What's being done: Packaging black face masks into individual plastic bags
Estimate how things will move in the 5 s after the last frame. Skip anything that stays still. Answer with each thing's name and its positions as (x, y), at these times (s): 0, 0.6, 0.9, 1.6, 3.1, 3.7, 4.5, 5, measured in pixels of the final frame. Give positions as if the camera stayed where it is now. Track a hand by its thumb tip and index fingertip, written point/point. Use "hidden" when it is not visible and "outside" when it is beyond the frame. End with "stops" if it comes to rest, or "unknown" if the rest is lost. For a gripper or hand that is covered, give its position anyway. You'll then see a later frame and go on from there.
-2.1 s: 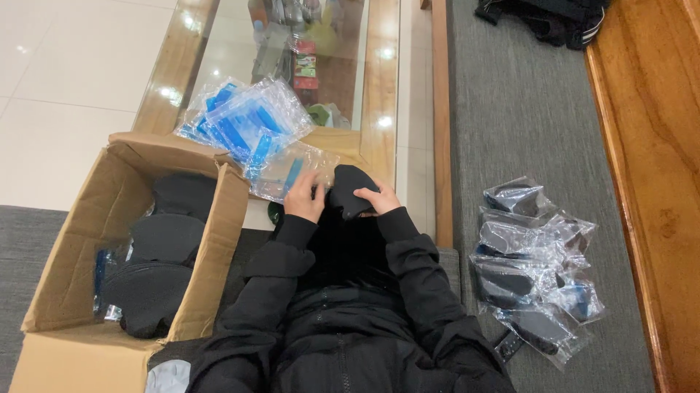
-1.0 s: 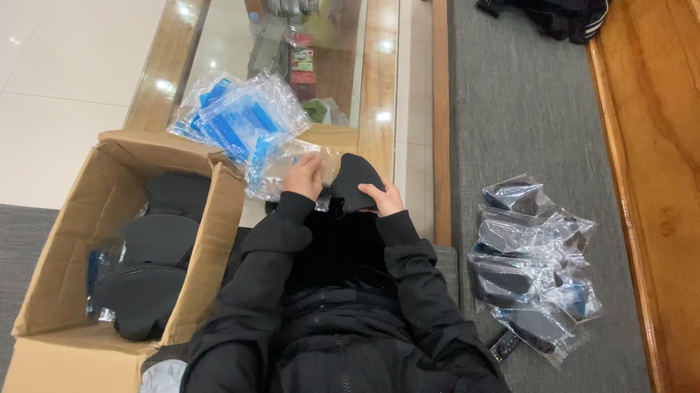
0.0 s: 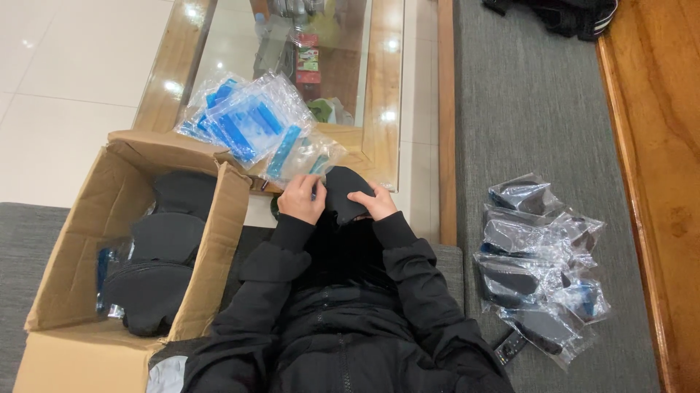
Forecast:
black face mask bundle: (348, 193) (354, 189) (356, 186) (340, 206) (338, 224) (327, 210) (325, 210) (322, 205)
clear plastic bag with blue label: (302, 159) (322, 163) (333, 160) (314, 184) (331, 227) (321, 213) (320, 213) (316, 208)
left hand: (318, 181)/(319, 177) (343, 197)/(348, 189) (335, 196)/(305, 171) (333, 205)/(326, 192) (334, 226)/(331, 200) (323, 217)/(313, 188) (317, 213)/(305, 192) (310, 210)/(306, 201)
right hand: (344, 192)/(351, 186) (348, 185)/(356, 174) (357, 180)/(364, 173) (354, 182)/(356, 181) (342, 212)/(345, 187) (340, 211)/(352, 194) (339, 213)/(351, 216) (362, 195)/(377, 208)

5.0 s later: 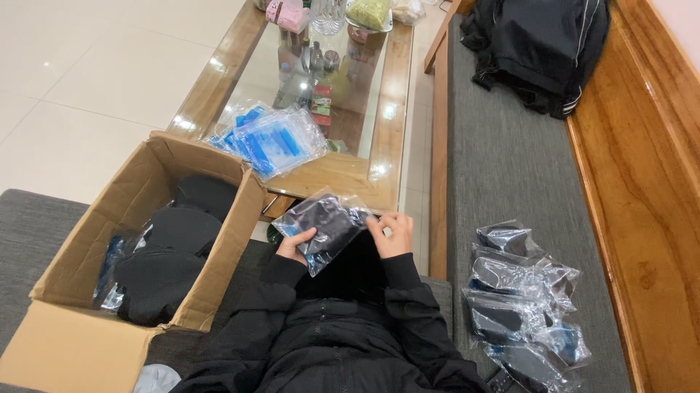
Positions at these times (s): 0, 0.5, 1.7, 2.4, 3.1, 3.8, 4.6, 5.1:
black face mask bundle: (327, 226) (341, 212) (381, 183) (472, 261) (493, 355) (490, 345) (482, 349) (488, 345)
clear plastic bag with blue label: (322, 228) (336, 217) (376, 185) (463, 262) (487, 356) (486, 345) (478, 349) (482, 345)
left hand: (316, 229)/(312, 222) (329, 233)/(323, 210) (324, 231)/(327, 216) (313, 229)/(316, 214) stops
right hand: (365, 220)/(377, 233) (341, 225)/(355, 211) (372, 196)/(386, 189) (463, 263)/(475, 270) (498, 374)/(516, 381) (493, 359)/(522, 366) (484, 364)/(502, 363) (450, 347)/(454, 330)

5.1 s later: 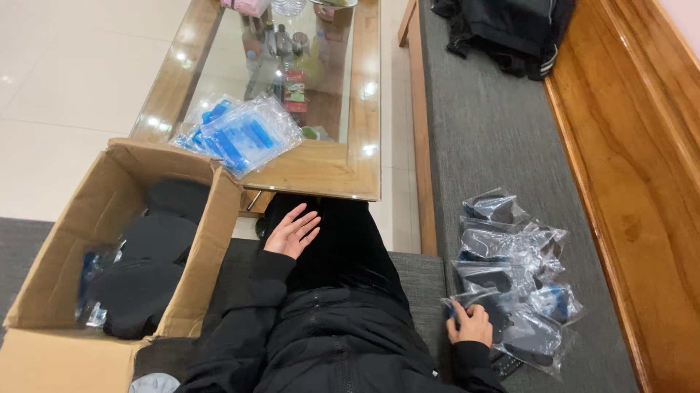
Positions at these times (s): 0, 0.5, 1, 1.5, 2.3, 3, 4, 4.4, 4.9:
black face mask bundle: (487, 313) (499, 322) (492, 320) stops
clear plastic bag with blue label: (481, 313) (495, 321) (485, 318) stops
stack of black face masks: (133, 295) (133, 295) (133, 295) (133, 295) (137, 291) (319, 184) (325, 176) (301, 206) (294, 205)
left hand: (301, 220)/(305, 206) (304, 221)/(307, 207) (284, 242)/(283, 215) (115, 228)/(89, 205) (139, 298)/(114, 268) (322, 191)/(321, 155) (334, 214)/(314, 201) (318, 211)/(313, 216) (313, 211)/(295, 207)
right hand: (450, 319)/(454, 302) (461, 312)/(469, 301) (334, 247)/(328, 243) (331, 245)/(324, 242) (333, 246)/(325, 243) (319, 198)/(324, 158) (332, 184)/(342, 179) (322, 209)/(329, 194) (315, 219)/(322, 190)

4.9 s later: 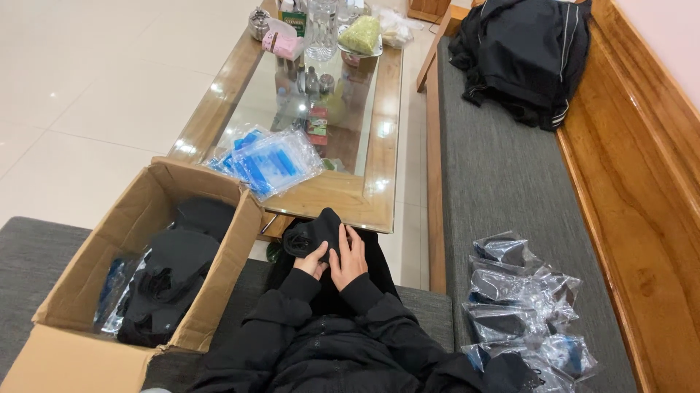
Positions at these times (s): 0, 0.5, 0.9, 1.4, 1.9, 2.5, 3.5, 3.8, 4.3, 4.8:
single black face mask: hidden hidden hidden hidden hidden hidden (327, 220) (324, 221) (345, 213) (363, 205)
left hand: (330, 241)/(313, 237) (332, 242)/(314, 232) (323, 249)/(308, 241) (325, 251)/(311, 241) (325, 249)/(309, 238) (325, 248)/(312, 240) (327, 250)/(311, 240) (327, 250)/(312, 239) (325, 251)/(312, 242) (316, 247)/(307, 238)
right hand: (333, 250)/(342, 222) (340, 235)/(341, 230) (369, 216)/(369, 217) (379, 215)/(386, 214) (366, 223)/(375, 216) (331, 245)/(337, 223) (333, 242)/(333, 238) (330, 245)/(330, 241) (345, 238)/(348, 232) (371, 220)/(372, 220)

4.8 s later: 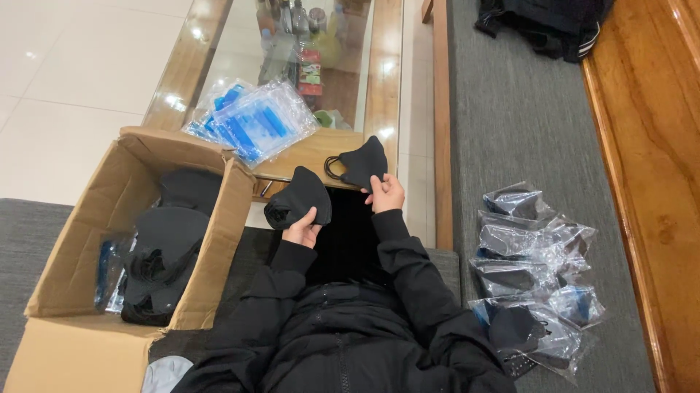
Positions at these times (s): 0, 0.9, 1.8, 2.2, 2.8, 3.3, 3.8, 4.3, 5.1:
stack of black face masks: (301, 201) (300, 198) (301, 199) (311, 201) (314, 201) (314, 202) (314, 203) (320, 206) (306, 202)
left hand: (316, 210)/(307, 200) (317, 208)/(309, 200) (319, 212)/(315, 206) (329, 213)/(316, 200) (332, 214)/(320, 205) (335, 213)/(316, 202) (335, 215)/(319, 202) (339, 222)/(325, 209) (332, 214)/(319, 203)
right hand: (374, 177)/(375, 177) (373, 179)/(388, 168) (362, 183)/(374, 175) (334, 204)/(339, 187) (335, 211)/(341, 185) (333, 211)/(342, 185) (333, 210)/(341, 183) (335, 198)/(342, 180) (330, 208)/(331, 204)

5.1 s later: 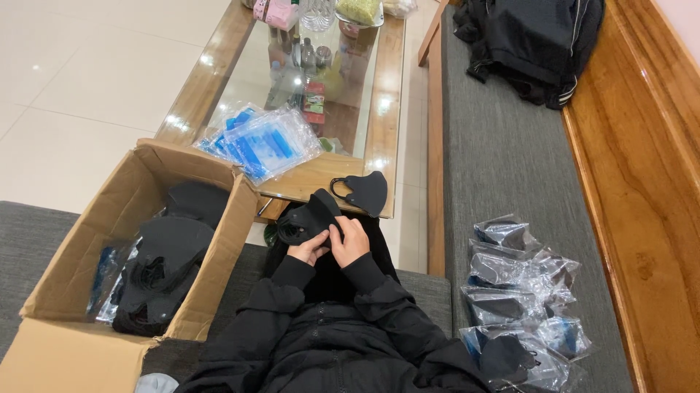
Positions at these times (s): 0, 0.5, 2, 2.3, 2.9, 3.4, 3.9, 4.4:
single black face mask: (327, 201) (324, 201) (363, 191) stops
right hand: (331, 226)/(332, 222) (334, 219)/(335, 213) (372, 202)/(378, 194) (351, 211)/(350, 199) (334, 221)/(344, 194) (333, 222)/(340, 197) (327, 229)/(329, 209) (329, 226)/(331, 219)

